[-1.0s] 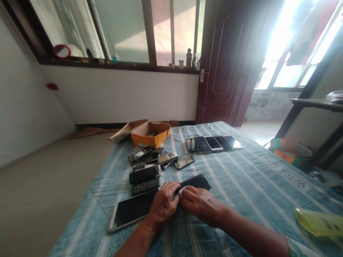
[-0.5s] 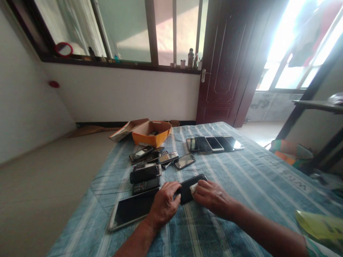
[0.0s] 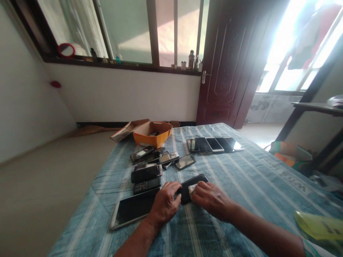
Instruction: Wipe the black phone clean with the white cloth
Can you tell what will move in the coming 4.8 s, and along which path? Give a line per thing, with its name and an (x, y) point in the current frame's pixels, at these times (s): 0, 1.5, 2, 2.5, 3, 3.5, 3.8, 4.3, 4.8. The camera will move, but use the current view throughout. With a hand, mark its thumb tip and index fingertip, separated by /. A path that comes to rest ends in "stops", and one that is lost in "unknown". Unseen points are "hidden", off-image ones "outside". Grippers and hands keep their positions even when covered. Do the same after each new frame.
black smartphone: (192, 188) (193, 185) (193, 185) (194, 186) (195, 185) (197, 184) stops
white cloth: (192, 189) (182, 193) (183, 194) (183, 192) (188, 191) (191, 189) (194, 191) (191, 189) hidden
left hand: (178, 196)/(184, 189) (177, 194)/(183, 189) (178, 194)/(184, 190) (178, 193)/(183, 192) (180, 196)/(185, 198) (187, 200)/(191, 204) (187, 201)/(192, 205) (183, 188)/(188, 185) (204, 176)/(204, 171)
right hand: (194, 200)/(196, 202) (183, 207)/(185, 209) (185, 206)/(186, 209) (185, 206)/(182, 206) (191, 203)/(187, 204) (194, 200)/(191, 203) (197, 201)/(194, 204) (195, 200)/(191, 203) (194, 200)/(189, 202)

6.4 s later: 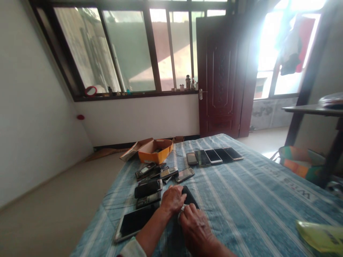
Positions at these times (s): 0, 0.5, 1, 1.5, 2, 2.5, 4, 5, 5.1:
black smartphone: (190, 201) (193, 200) (193, 201) (193, 201) (196, 203) stops
white cloth: (183, 208) (187, 202) (189, 201) (190, 203) (189, 204) (186, 200) (184, 201) hidden hidden
left hand: (185, 195)/(184, 195) (183, 197)/(183, 197) (177, 200)/(185, 187) (176, 203)/(188, 190) (176, 204)/(187, 191) (177, 204)/(188, 198) (179, 202)/(188, 196) (179, 201)/(187, 193) (179, 201)/(186, 193)
right hand: (186, 220)/(182, 222) (188, 211)/(185, 214) (193, 210)/(188, 212) (196, 213)/(191, 213) (193, 212)/(190, 213) (187, 211)/(185, 212) (185, 213)/(184, 212) (180, 213)/(179, 211) (180, 213)/(180, 210)

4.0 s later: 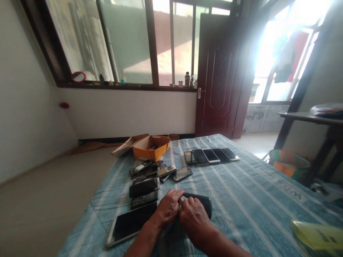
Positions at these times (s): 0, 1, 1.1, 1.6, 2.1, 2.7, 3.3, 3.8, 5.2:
white cloth: (182, 201) hidden hidden hidden (181, 198) (184, 198) (192, 202) (192, 200) (199, 199)
left hand: (177, 202)/(186, 195) (177, 201)/(185, 192) (177, 201)/(184, 193) (178, 200)/(186, 194) (176, 200)/(185, 193) (176, 200)/(187, 194) (176, 202)/(186, 195) (177, 201)/(187, 198) (178, 206)/(187, 205)
right hand: (183, 213)/(182, 213) (178, 214)/(177, 211) (178, 213)/(178, 210) (178, 214)/(178, 211) (181, 215)/(180, 211) (184, 216)/(183, 209) (195, 215)/(194, 213) (197, 212)/(196, 212) (205, 205)/(204, 209)

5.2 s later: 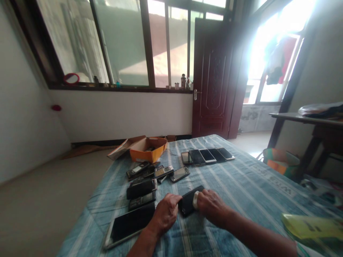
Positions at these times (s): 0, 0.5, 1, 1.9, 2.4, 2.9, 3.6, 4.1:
black smartphone: (192, 200) (193, 198) (194, 198) (193, 195) (193, 195) stops
white cloth: (196, 198) (190, 201) (182, 204) (183, 203) (183, 202) (183, 200) hidden hidden
left hand: (175, 206)/(184, 205) (176, 206)/(184, 205) (178, 207)/(184, 209) (182, 207)/(185, 204) (182, 207)/(184, 201) (181, 205)/(185, 198) (178, 202)/(179, 192) (188, 182)/(193, 174)
right hand: (202, 204)/(201, 208) (194, 206)/(196, 210) (185, 220)/(184, 219) (184, 213)/(181, 212) (183, 211)/(181, 209) (184, 211)/(181, 208) (179, 207)/(178, 204) (182, 212)/(182, 210)

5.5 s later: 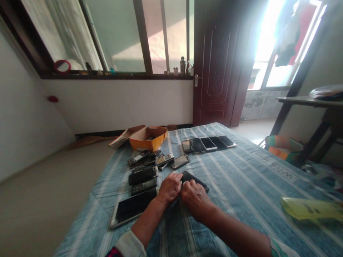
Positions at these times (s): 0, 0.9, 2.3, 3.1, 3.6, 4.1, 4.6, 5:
white cloth: hidden (184, 179) (189, 185) (186, 186) (185, 186) (186, 188) (188, 192) (185, 188)
left hand: (180, 183)/(184, 180) (183, 183)/(187, 173) (177, 186)/(187, 174) (181, 183)/(186, 177) stops
right hand: (187, 196)/(185, 195) (185, 189)/(183, 186) (194, 193)/(192, 195) (186, 190)/(177, 184) (187, 197)/(186, 191) (191, 198)/(187, 194) (199, 200)/(191, 199) (191, 194)/(188, 196)

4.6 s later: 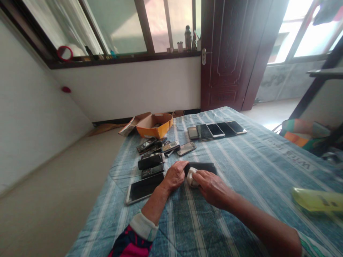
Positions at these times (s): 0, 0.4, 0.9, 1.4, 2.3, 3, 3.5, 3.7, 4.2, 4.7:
black smartphone: (200, 171) (200, 171) (199, 170) (199, 171) (199, 169) (198, 170) (198, 168) (197, 168) (197, 165) (196, 162)
white cloth: (192, 177) (189, 173) (200, 172) (199, 171) (206, 166) (199, 170) (198, 169) (197, 169) (198, 165) (202, 156)
left hand: (182, 171)/(190, 163) (182, 171)/(191, 163) (182, 172)/(191, 165) (182, 172)/(191, 165) (192, 181)/(197, 163) (195, 176)/(198, 163) (196, 177)/(197, 161) (194, 175)/(196, 159) (195, 170)/(192, 159) (191, 161)/(190, 161)
right hand: (202, 184)/(194, 183) (194, 178)/(192, 180) (205, 178)/(203, 180) (204, 176)/(200, 176) (213, 170)/(204, 169) (202, 176)/(199, 172) (203, 177)/(198, 171) (199, 177)/(197, 171) (203, 168)/(199, 166) (205, 157)/(202, 156)

